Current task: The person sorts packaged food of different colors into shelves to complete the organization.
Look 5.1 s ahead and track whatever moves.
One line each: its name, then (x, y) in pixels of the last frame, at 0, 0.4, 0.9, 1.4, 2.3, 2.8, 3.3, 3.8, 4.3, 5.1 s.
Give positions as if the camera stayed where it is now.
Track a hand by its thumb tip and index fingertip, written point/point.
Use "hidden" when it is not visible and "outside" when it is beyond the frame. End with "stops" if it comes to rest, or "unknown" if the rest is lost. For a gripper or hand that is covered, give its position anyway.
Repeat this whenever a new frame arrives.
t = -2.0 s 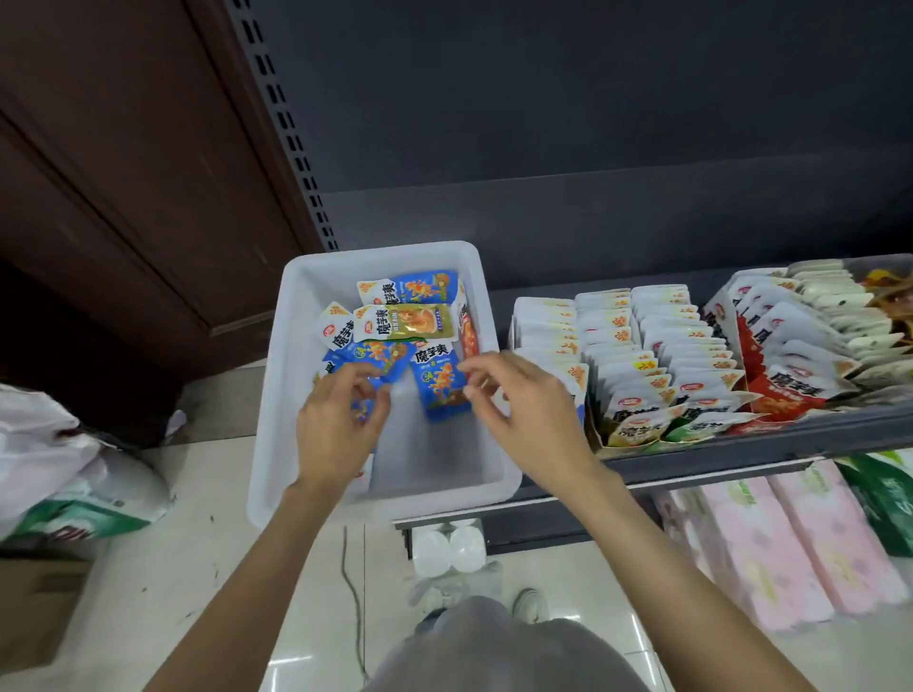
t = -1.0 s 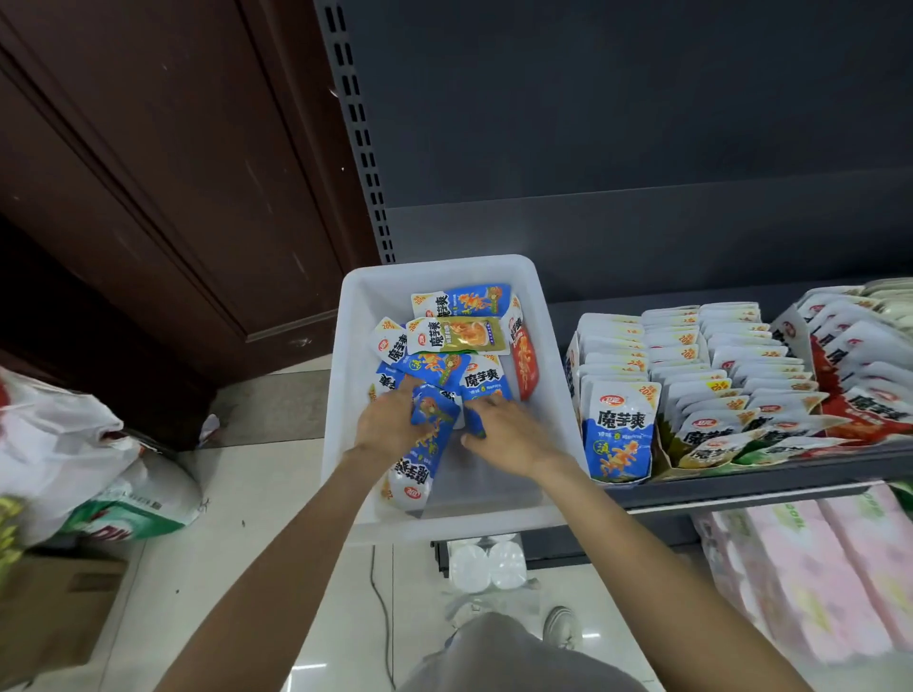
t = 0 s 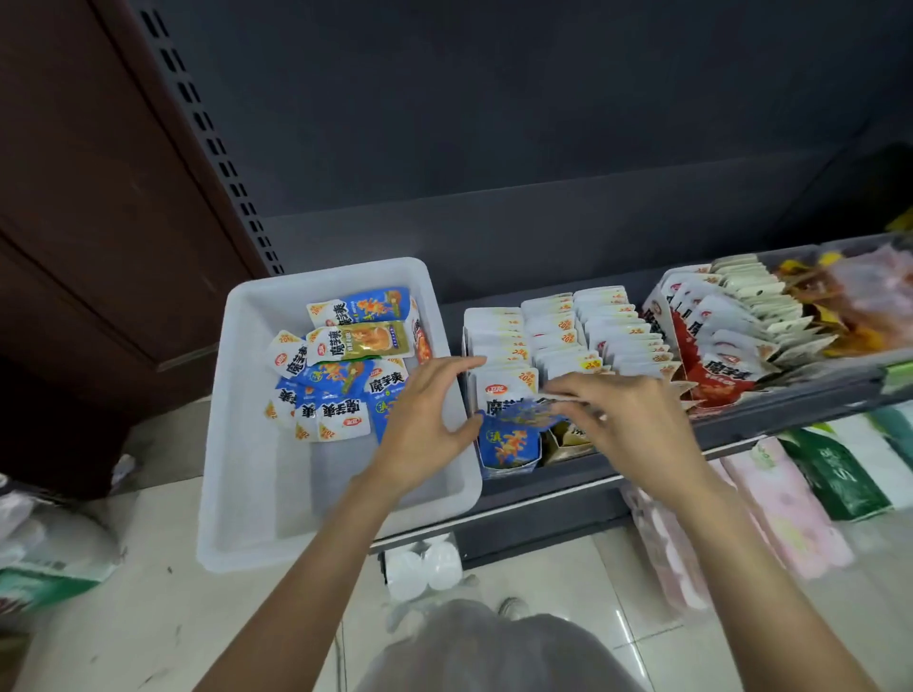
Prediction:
blue snack packet: (528, 412) (510, 439) (502, 422) (502, 422) (502, 422) hidden hidden hidden hidden hidden
blue snack packet: (385, 397) (385, 397) (385, 397) (377, 384) (446, 364) (525, 408) (508, 425) (508, 423) (498, 426) (498, 426)
blue snack packet: (315, 370) (315, 370) (315, 370) (315, 370) (315, 370) (315, 370) (315, 370) (315, 370) (315, 370) (292, 388)
left hand: (480, 412)/(483, 362) (485, 440)/(478, 429) (478, 395)/(469, 394) (329, 416)/(323, 393) (428, 382)/(425, 365) (506, 413)/(495, 398) (491, 404)/(489, 383) (494, 396)/(482, 383) (326, 412)/(316, 383) (270, 378)/(260, 368)
right hand: (551, 406)/(544, 391) (508, 413)/(494, 402) (517, 382)/(516, 350) (366, 406)/(365, 383) (460, 354)/(483, 328) (539, 414)/(558, 398) (522, 453)/(537, 435) (518, 441)/(545, 397) (362, 400)/(354, 378) (344, 405)/(350, 396)

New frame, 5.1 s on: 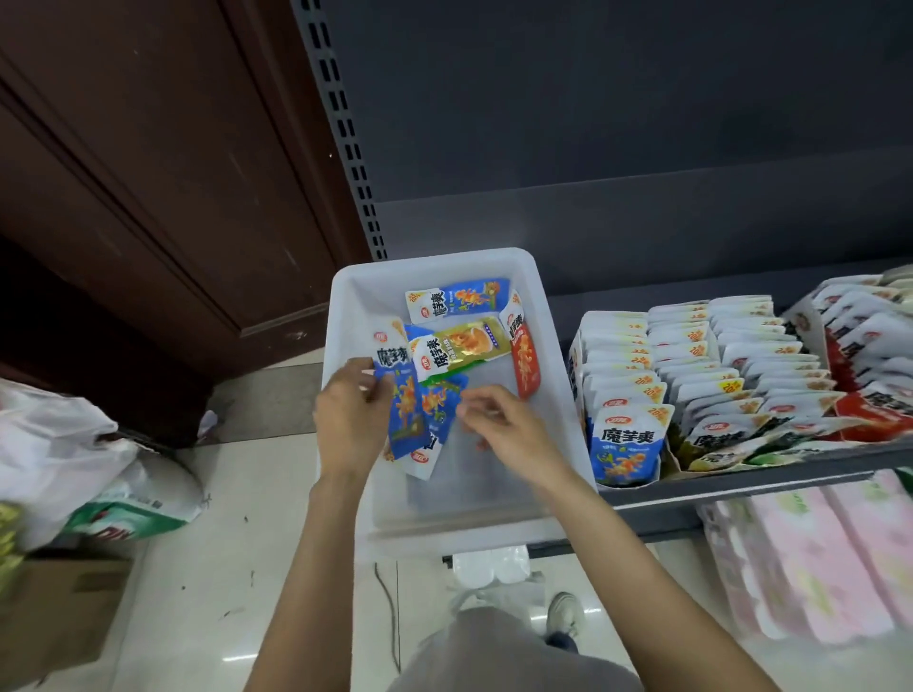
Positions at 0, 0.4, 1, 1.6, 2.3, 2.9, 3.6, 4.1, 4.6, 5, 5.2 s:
blue snack packet: (399, 382) (602, 392) (626, 440) (623, 449) (641, 464) stops
gold snack packet: (459, 345) (459, 345) (459, 345) (459, 345) (459, 345) (436, 363) (547, 363) (814, 473) (746, 437) stops
left hand: (381, 371)/(370, 359) (580, 393)/(578, 385) (581, 416)/(608, 390) (589, 400)/(602, 388) (436, 381)/(418, 359) (425, 377)/(394, 354) (517, 384)/(511, 374) (707, 448)/(714, 412) (716, 415)/(720, 414) (747, 436)/(750, 418) (750, 422)/(743, 416)
right hand: (455, 407)/(457, 396) (606, 418)/(617, 403) (642, 450)/(650, 455) (628, 473)/(657, 468) (511, 372)/(505, 351) (459, 393)/(456, 369) (565, 397)/(572, 382) (808, 495)/(809, 478) (737, 448)/(742, 450) (731, 454)/(750, 439) (737, 450)/(764, 434)

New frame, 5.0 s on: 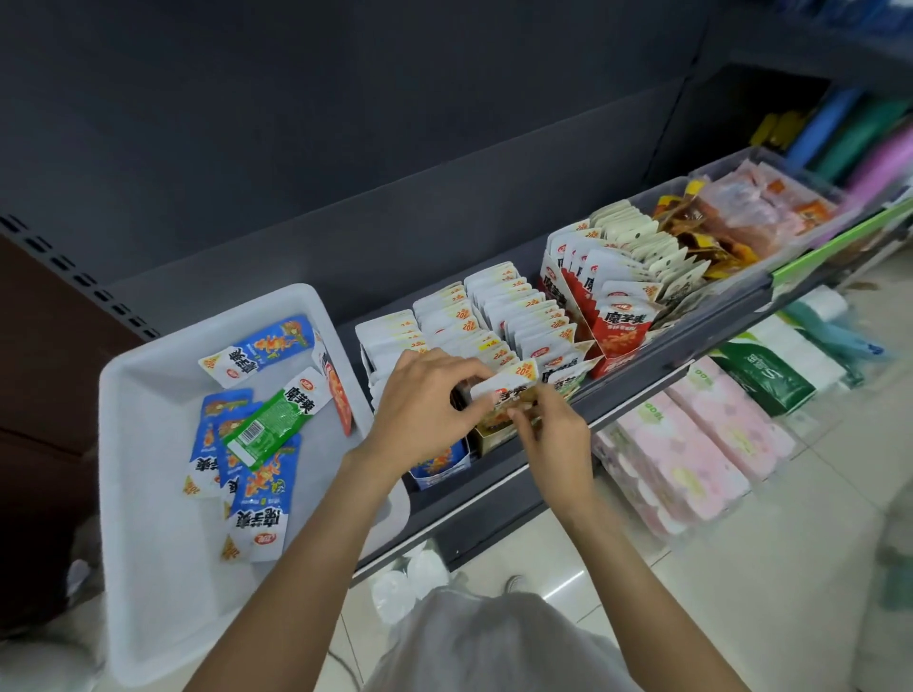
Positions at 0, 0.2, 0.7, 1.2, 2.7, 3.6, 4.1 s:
green snack packet: (277, 418) (277, 418) (277, 418) (284, 411) (618, 374) (557, 377) (564, 382)
left hand: (492, 389)/(495, 373) (494, 376)/(492, 373) (432, 371)/(435, 359) (296, 440)/(267, 401) (561, 370)/(553, 343) (540, 343)/(539, 333) (299, 417)/(297, 418)
right hand: (512, 405)/(524, 387) (514, 400)/(529, 379) (483, 373)/(490, 349) (305, 413)/(288, 386) (629, 373)/(633, 371) (563, 381)/(573, 362) (469, 380)/(458, 372)

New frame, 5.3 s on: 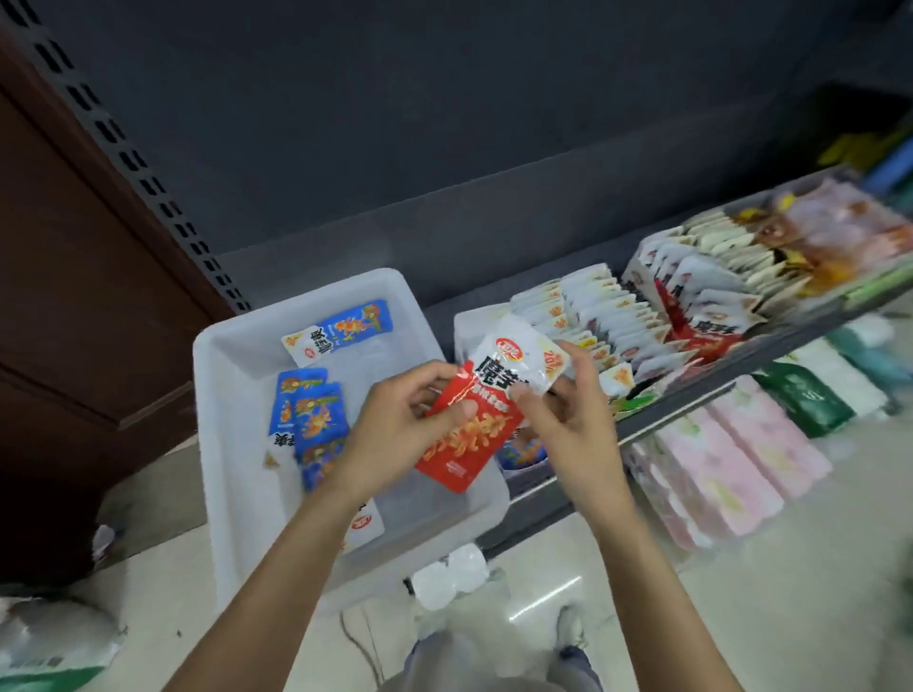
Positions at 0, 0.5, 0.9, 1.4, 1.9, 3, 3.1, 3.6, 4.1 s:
red snack packet: (489, 404) outside (748, 320) (707, 320) (721, 327) stops
blue snack packet: (340, 492) (340, 492) (340, 492) (340, 492) (340, 492) (346, 491) (345, 490) (366, 446) (586, 398)
left hand: (480, 406)/(478, 385) (775, 359)/(783, 326) (722, 307)/(720, 291) (708, 284)/(697, 285) (727, 273)/(717, 270) (348, 481)/(324, 431) (348, 484)/(324, 424) (312, 417)/(304, 415) (513, 404)/(504, 389)
right hand: (512, 384)/(539, 343) outside (787, 320)/(784, 310) (732, 317)/(731, 301) (771, 284)/(768, 277) (353, 471)/(353, 436) (348, 488)/(357, 440) (383, 466)/(390, 450) (618, 394)/(607, 386)

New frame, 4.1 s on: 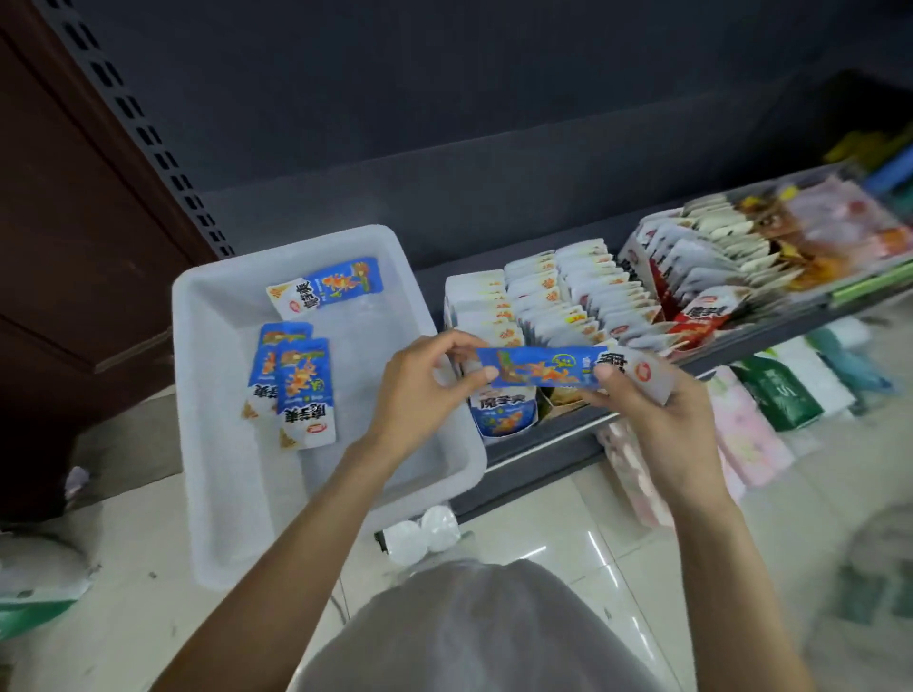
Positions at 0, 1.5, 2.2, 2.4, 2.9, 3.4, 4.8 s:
blue snack packet: (568, 368) (498, 407) (498, 407) (498, 407) (498, 407) (498, 407) hidden
blue snack packet: (305, 392) (305, 392) (326, 407) (348, 382) (588, 385) (519, 408) (522, 410)
blue snack packet: (271, 362) (271, 362) (271, 362) (271, 362) (271, 362) (271, 362) (326, 401)
left hand: (495, 371)/(488, 355) (292, 389)/(287, 367) (316, 395)/(314, 388) (287, 332)/(292, 313) (493, 398)/(495, 373) (489, 372)/(487, 363) (320, 424)/(284, 385)
right hand: (600, 367)/(591, 359) (357, 370)/(344, 363) (332, 396)/(323, 356) (369, 371)/(386, 379) (568, 392)/(567, 372) (526, 405)/(534, 391) (336, 393)/(327, 367)

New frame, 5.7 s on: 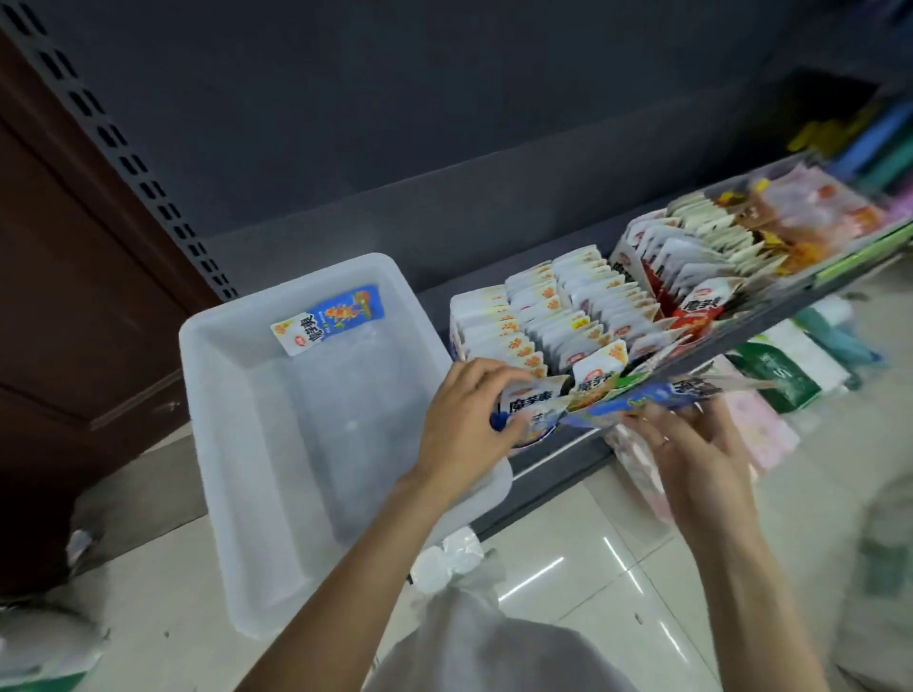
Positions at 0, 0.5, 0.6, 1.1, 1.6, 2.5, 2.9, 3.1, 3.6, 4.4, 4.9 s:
blue snack packet: (659, 395) (535, 409) (540, 406) (535, 409) (528, 397) (523, 397) (523, 397) (523, 397) (523, 397) hidden hidden
blue snack packet: (328, 318) (328, 318) (328, 318) (328, 318) (328, 318) (326, 317) (308, 346) (327, 355) (638, 387) (551, 401) (552, 405)
left hand: (527, 412)/(528, 379) (510, 382)/(509, 373) (505, 384)/(507, 373) (508, 383)/(510, 371) (513, 383)/(510, 371) (291, 381)/(268, 372) (301, 368)/(286, 379) (314, 377)/(326, 368) (522, 421)/(513, 377) (523, 388)/(527, 357) (519, 393)/(531, 355)
right hand: (628, 410)/(652, 383) (531, 413)/(543, 388) (534, 405)/(538, 390) (529, 409)/(541, 393) (549, 407)/(555, 392) (347, 338)/(319, 304) (322, 332)/(330, 335) (338, 350)/(336, 351) (665, 390)/(679, 381) (561, 397)/(553, 386) (570, 397)/(560, 379)

